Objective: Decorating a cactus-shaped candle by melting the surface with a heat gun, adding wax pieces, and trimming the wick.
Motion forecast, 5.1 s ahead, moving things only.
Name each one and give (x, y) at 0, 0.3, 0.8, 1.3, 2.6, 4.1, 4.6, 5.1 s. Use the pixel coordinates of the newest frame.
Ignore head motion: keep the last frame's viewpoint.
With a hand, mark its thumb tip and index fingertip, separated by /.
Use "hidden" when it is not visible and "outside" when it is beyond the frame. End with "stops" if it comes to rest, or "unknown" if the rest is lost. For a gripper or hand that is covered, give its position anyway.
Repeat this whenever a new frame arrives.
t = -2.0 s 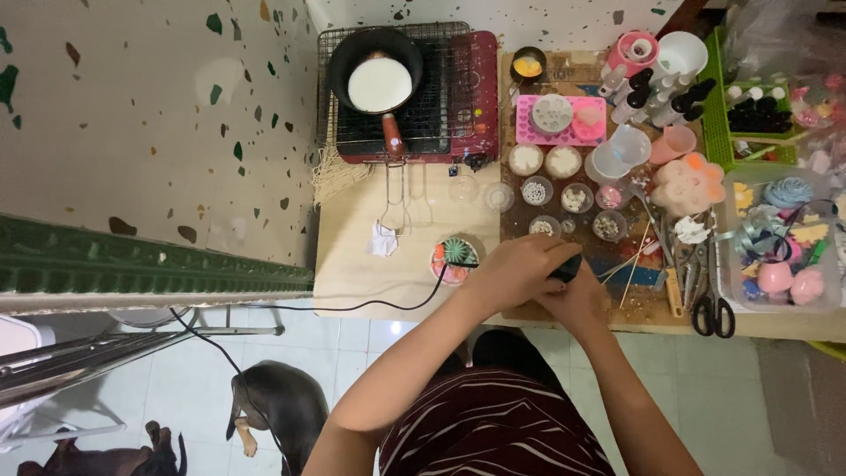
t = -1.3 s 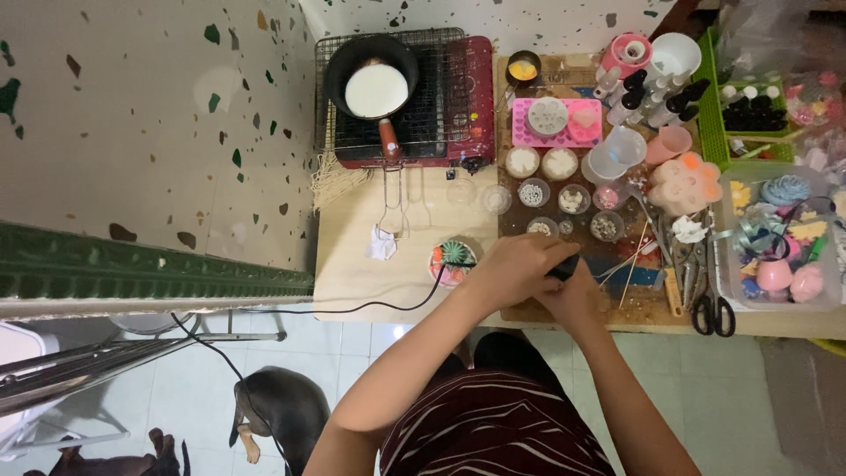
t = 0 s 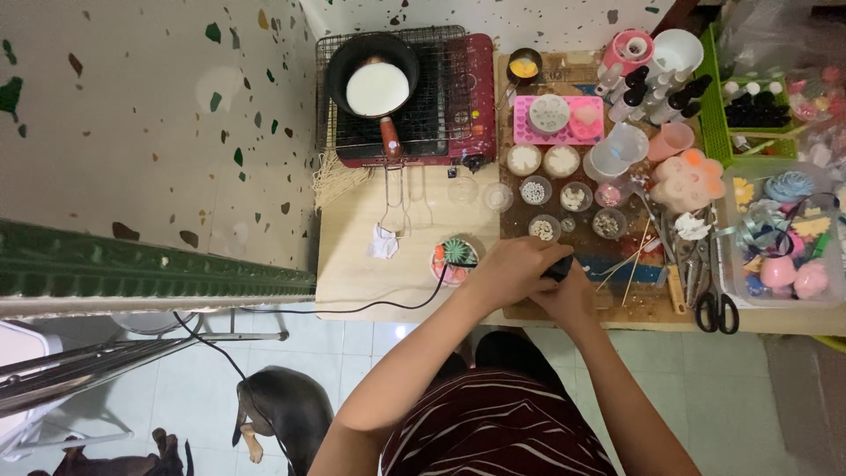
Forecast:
left hand: (550, 287)/(569, 248) (551, 288)/(570, 248) (550, 286)/(566, 247) (549, 282)/(565, 241) (543, 282)/(563, 242) (531, 278)/(555, 242) (533, 277)/(551, 241) (532, 291)/(554, 247)

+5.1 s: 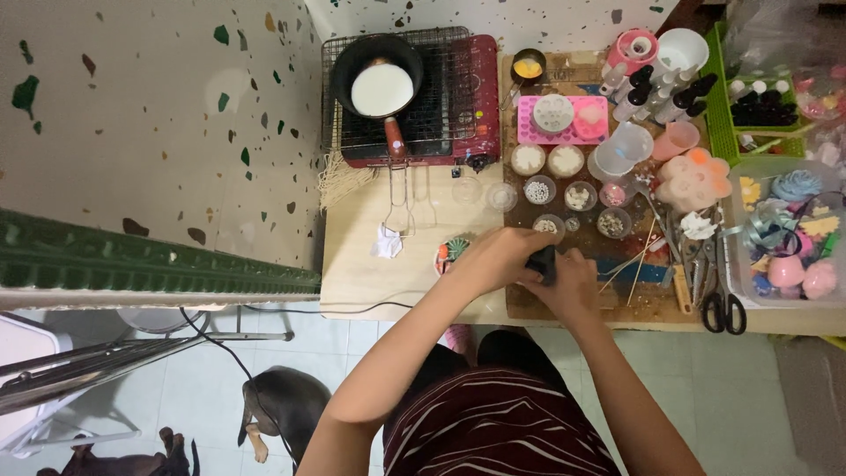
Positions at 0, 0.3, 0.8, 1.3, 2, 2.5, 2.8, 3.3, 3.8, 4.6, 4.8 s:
black heat gun: (542, 260) (520, 257) (519, 265) (519, 273) (520, 271) (519, 273) (517, 274) (504, 279) (501, 285) (496, 293) (496, 295)
left hand: (535, 283)/(558, 238) (520, 281)/(531, 239) (522, 288)/(528, 248) (518, 294)/(524, 254) (522, 293)/(527, 256) (521, 295)/(527, 256) (517, 293)/(522, 257) (503, 298)/(501, 262) (497, 306)/(490, 273) (493, 313)/(482, 282) (493, 316)/(482, 289)
right hand: (524, 281)/(544, 266) (545, 295)/(562, 260) (516, 291)/(531, 265) (520, 294)/(544, 260) (513, 294)/(536, 264) (532, 277)/(534, 275) (531, 276)/(535, 276) (527, 281)/(531, 278) (526, 282)/(530, 281) stops

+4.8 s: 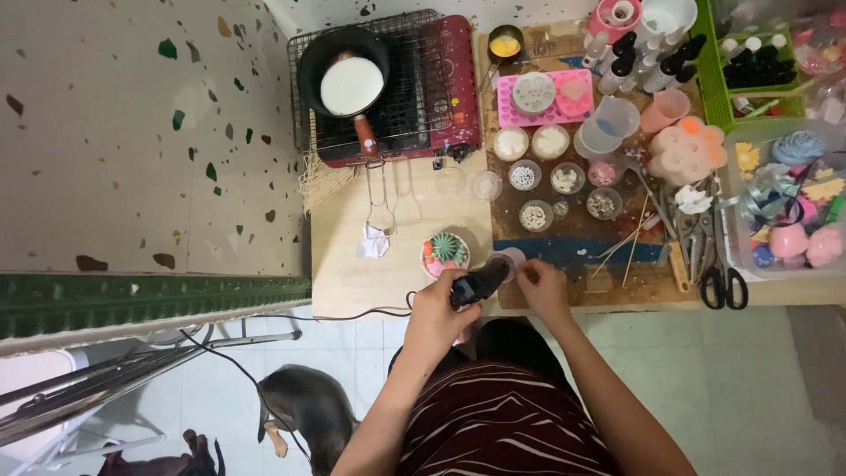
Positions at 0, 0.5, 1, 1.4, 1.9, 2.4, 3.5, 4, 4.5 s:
black heat gun: (480, 283) (481, 283) (483, 290) (488, 297) (489, 300) (471, 294) (479, 296) (482, 297) (394, 323)
left hand: (477, 305)/(465, 278) (478, 307)/(464, 279) (476, 326)/(466, 289) (476, 345)/(466, 314) (476, 350)/(466, 324) (463, 331)/(443, 306) (482, 326)/(461, 300) (484, 326)/(463, 300) (362, 356)/(347, 339)
right hand: (518, 270)/(522, 267) (520, 272)/(523, 269) (522, 272)/(525, 270) (523, 270)/(526, 269) (525, 270)/(527, 269) (528, 270)/(530, 269) (521, 276)/(523, 273) (524, 277)/(526, 274) (534, 276)/(537, 276)

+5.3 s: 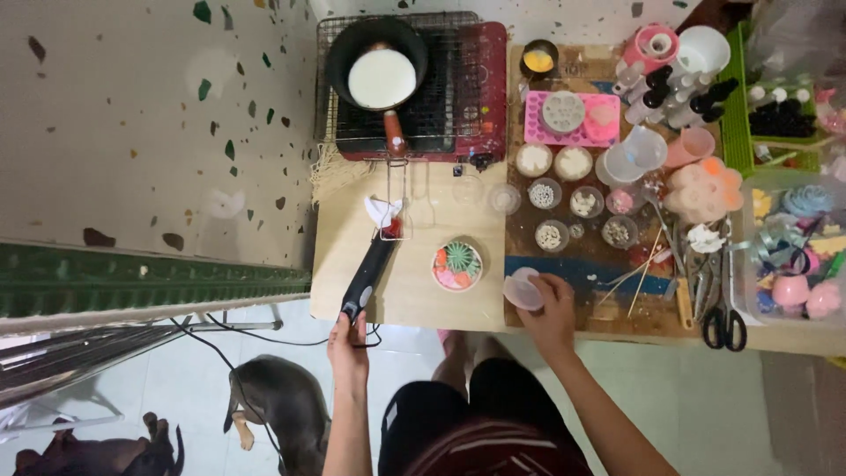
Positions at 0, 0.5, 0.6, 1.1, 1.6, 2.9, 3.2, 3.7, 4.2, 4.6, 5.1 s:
black heat gun: (370, 268) (358, 269) (353, 264) (351, 256) (350, 257) (350, 258) (350, 256) (350, 258) (371, 269) stops
small translucent pink measuring cup: (525, 290) (523, 262) (514, 253) (467, 235) (455, 235) (451, 231) (451, 230) (455, 234) (573, 244) (585, 247) (566, 254)
left hand: (341, 316)/(349, 314) (342, 324)/(349, 317) (344, 320)/(351, 315) (360, 301)/(342, 300) (363, 302)/(344, 299) (363, 302)/(344, 300) (364, 302)/(344, 300) (362, 305)/(336, 305) (418, 259)/(413, 250) (431, 253)/(426, 254) (444, 253)/(444, 245)
right hand: (520, 304)/(531, 277) (525, 276)/(535, 230) (521, 266)/(527, 226) (482, 249)/(467, 215) (469, 247)/(452, 217) (463, 242)/(442, 212) (463, 243)/(441, 212) (466, 248)/(444, 213) (568, 261)/(591, 241) (576, 256)/(613, 241) (458, 260)/(458, 236)

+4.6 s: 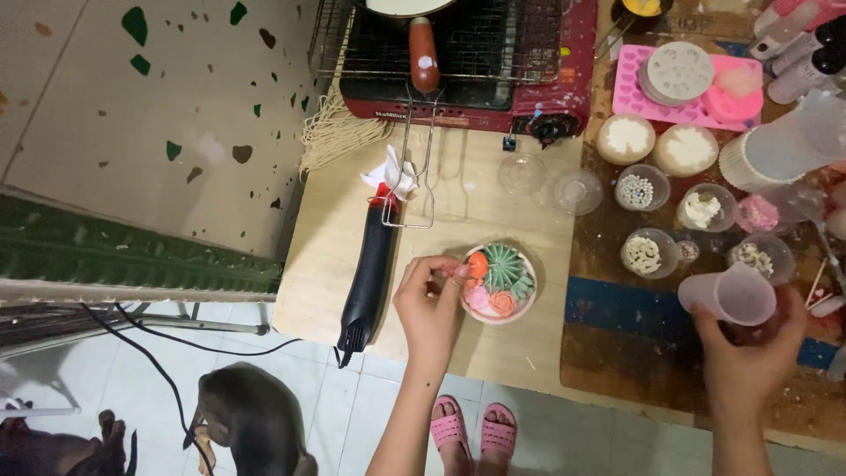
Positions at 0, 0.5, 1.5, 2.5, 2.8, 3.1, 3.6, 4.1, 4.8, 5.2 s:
orange wax flower: (477, 266) (503, 264) (507, 275) (505, 277) (503, 276) (503, 276) (503, 274) stops
left hand: (465, 266)/(456, 266) (490, 270)/(491, 257) (500, 276)/(492, 269) (494, 284)/(495, 270) (492, 279)/(493, 272) (498, 281)/(496, 268) (496, 280)/(495, 275) (493, 277)/(494, 266) (499, 283)/(497, 253) (474, 285)/(472, 271)
right hand: (699, 306)/(777, 293) (510, 286)/(516, 245) (507, 293)/(505, 261) (508, 292)/(506, 266) (506, 292)/(503, 269) (507, 292)/(506, 266) (506, 287)/(506, 264) (502, 291)/(503, 270) (507, 287)/(505, 258) outside

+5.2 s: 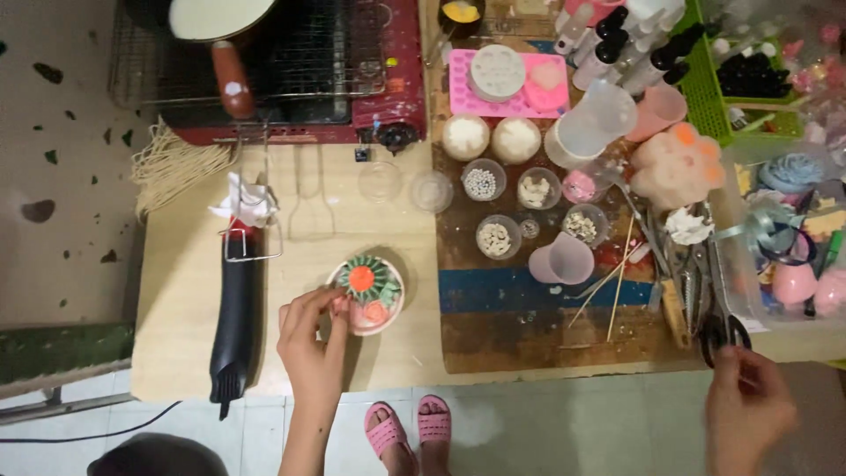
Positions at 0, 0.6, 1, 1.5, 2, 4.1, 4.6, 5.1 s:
black-handled scissors: (720, 311) (735, 322) (634, 416) (489, 356) (444, 343) hidden hidden (642, 307)
left hand: (342, 307)/(337, 293) (361, 306)/(349, 293) (366, 313)/(355, 306) (359, 325)/(348, 319) (355, 327)/(357, 319) (539, 11)/(533, 8) outside (404, 116)/(401, 101)
right hand: (729, 353)/(729, 355) (743, 373)/(758, 366) (677, 421)/(680, 406) (533, 396)/(547, 347) (503, 380)/(518, 350) unknown

